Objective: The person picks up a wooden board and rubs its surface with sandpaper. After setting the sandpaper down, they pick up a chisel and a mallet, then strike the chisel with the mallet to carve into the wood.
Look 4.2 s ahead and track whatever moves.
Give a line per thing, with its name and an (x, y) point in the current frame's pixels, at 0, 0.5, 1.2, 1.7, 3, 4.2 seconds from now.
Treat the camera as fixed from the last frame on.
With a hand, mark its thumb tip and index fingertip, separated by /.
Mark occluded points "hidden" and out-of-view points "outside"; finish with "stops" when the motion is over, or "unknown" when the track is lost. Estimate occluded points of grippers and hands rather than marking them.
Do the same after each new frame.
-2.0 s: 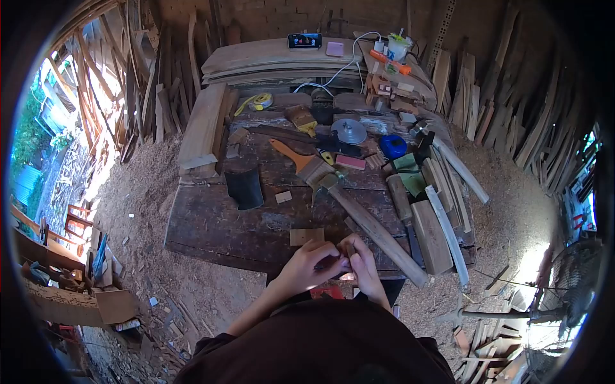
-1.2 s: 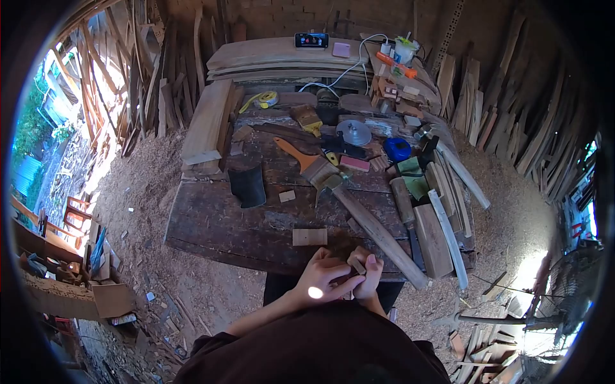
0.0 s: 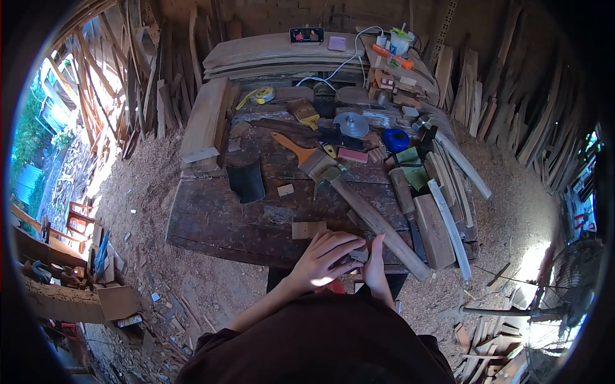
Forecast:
small notched wooden block: (357, 253) (317, 221) (323, 237) (315, 231) (378, 177) (378, 174)
small rectangular wooden block: (308, 229) (308, 229) (307, 241) (300, 233) (364, 173) (365, 173)
left hand: (356, 270)/(361, 240) (323, 231)/(315, 208) (326, 247)/(318, 230) (312, 243)/(313, 221) (375, 187)/(376, 166) (248, 355)/(260, 346)
right hand: (387, 232)/(343, 235) (348, 237)/(329, 244) (337, 242)/(336, 234) (339, 239)/(332, 236) (341, 244)/(333, 241) (336, 244)/(329, 243)

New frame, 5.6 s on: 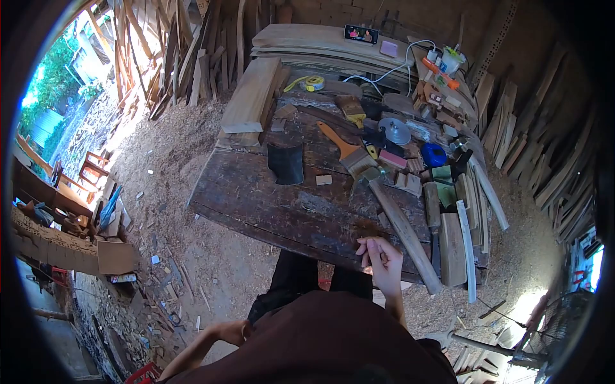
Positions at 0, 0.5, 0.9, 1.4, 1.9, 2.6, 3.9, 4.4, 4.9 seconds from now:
wide wooden board: (250, 94) (250, 94) (250, 94) (250, 94) (250, 94) (250, 94) (258, 89) (259, 144) (335, 230)
left hand: (249, 350)/(258, 344) (255, 355)/(261, 349) (250, 353)/(260, 349) (258, 351)/(265, 346) (253, 354)/(263, 348) (254, 351)/(260, 347) (267, 93)/(234, 73) (248, 189)/(249, 144) (297, 259)/(329, 225)

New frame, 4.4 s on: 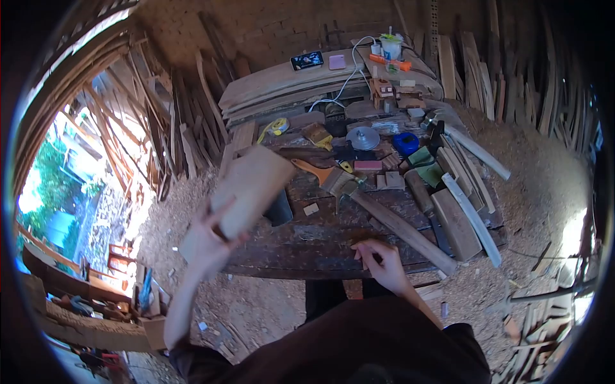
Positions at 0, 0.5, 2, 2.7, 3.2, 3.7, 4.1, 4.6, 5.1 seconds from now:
wide wooden board: (240, 200) (323, 249) (312, 247) stops
dark sandpaper sheet: (280, 210) (280, 210) (280, 210) (280, 210) (280, 210) (280, 210) (280, 210) (280, 210) (271, 200)
small flat pale wood chip: (310, 208) (310, 208) (310, 208) (310, 206) (296, 188) stops
left hand: (245, 239)/(232, 203) (303, 284)/(319, 247) (288, 226)/(275, 208) (312, 214)/(312, 198) (300, 191)/(301, 184) (323, 160)/(321, 152) (349, 162)/(351, 150) (316, 149)/(313, 141) (288, 208)/(280, 188)
right hand: (361, 251)/(356, 249) (390, 252)/(394, 235) (371, 248)/(370, 225) (372, 249)/(372, 227) (374, 249)/(372, 229) (375, 248)/(373, 229) stops

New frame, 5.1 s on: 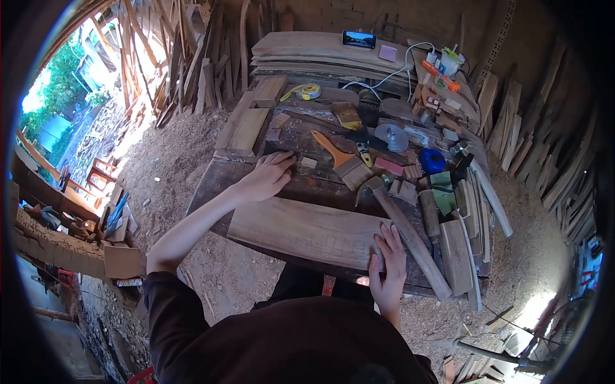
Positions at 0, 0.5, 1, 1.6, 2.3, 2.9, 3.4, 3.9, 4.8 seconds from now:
dark sandpaper sheet: (279, 165) (286, 197) (386, 218) (352, 210) (293, 200) (255, 194) (392, 217) (259, 197) (284, 193)
left hand: (294, 180)/(292, 156) (292, 227)/(297, 201) (389, 259)/(397, 228) (359, 243)/(364, 218) (313, 225)/(313, 203) (281, 214)/(278, 194) (398, 250)/(404, 227) (285, 216)/(282, 196) (303, 213)/(303, 194)
right hand: (377, 256)/(377, 239) (375, 257)/(377, 239) (400, 254)/(414, 232) (396, 255)/(409, 235) (400, 257)/(407, 237) (409, 261)/(413, 241) (411, 261)/(415, 243) (405, 261)/(408, 241) (405, 261)/(403, 242)

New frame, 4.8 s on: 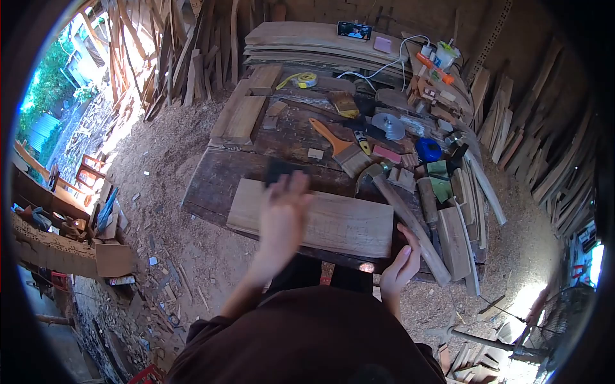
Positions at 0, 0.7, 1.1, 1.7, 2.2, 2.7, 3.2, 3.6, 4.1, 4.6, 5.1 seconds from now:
dark sandpaper sheet: (288, 180) (238, 181) (393, 198) (334, 191) (258, 176) (388, 197) (261, 179) (369, 190) (301, 174) (274, 179) (392, 194)
left hand: (305, 200)/(305, 181) (264, 194)/(260, 176) (391, 233)/(401, 211) (348, 228)/(352, 206) (284, 198)/(281, 176) (392, 231)/(400, 208) (285, 198)/(280, 176) (377, 223)/(382, 200) (323, 200)/(321, 178) (297, 204)/(297, 184) (396, 230)/(402, 208)

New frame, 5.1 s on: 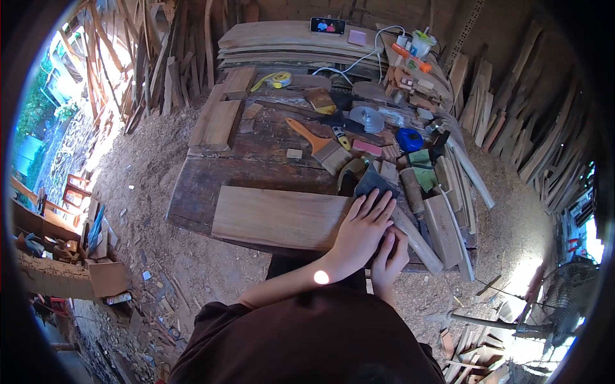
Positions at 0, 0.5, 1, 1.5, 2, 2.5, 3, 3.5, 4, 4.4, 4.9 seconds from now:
dark sandpaper sheet: (375, 188) (227, 187) (311, 181) (322, 183) (222, 188) (369, 188) (253, 185) (318, 191) (339, 185) (317, 187) (373, 196)
left hand: (382, 224)/(386, 201) (254, 203)/(250, 183) (328, 215)/(328, 192) (338, 218)/(339, 194) (249, 207)/(247, 189) (372, 223)/(384, 201) (273, 210)/(277, 192) (326, 228)/(336, 206) (349, 221)/(356, 197) (329, 225)/(342, 202) (374, 232)/(387, 210)

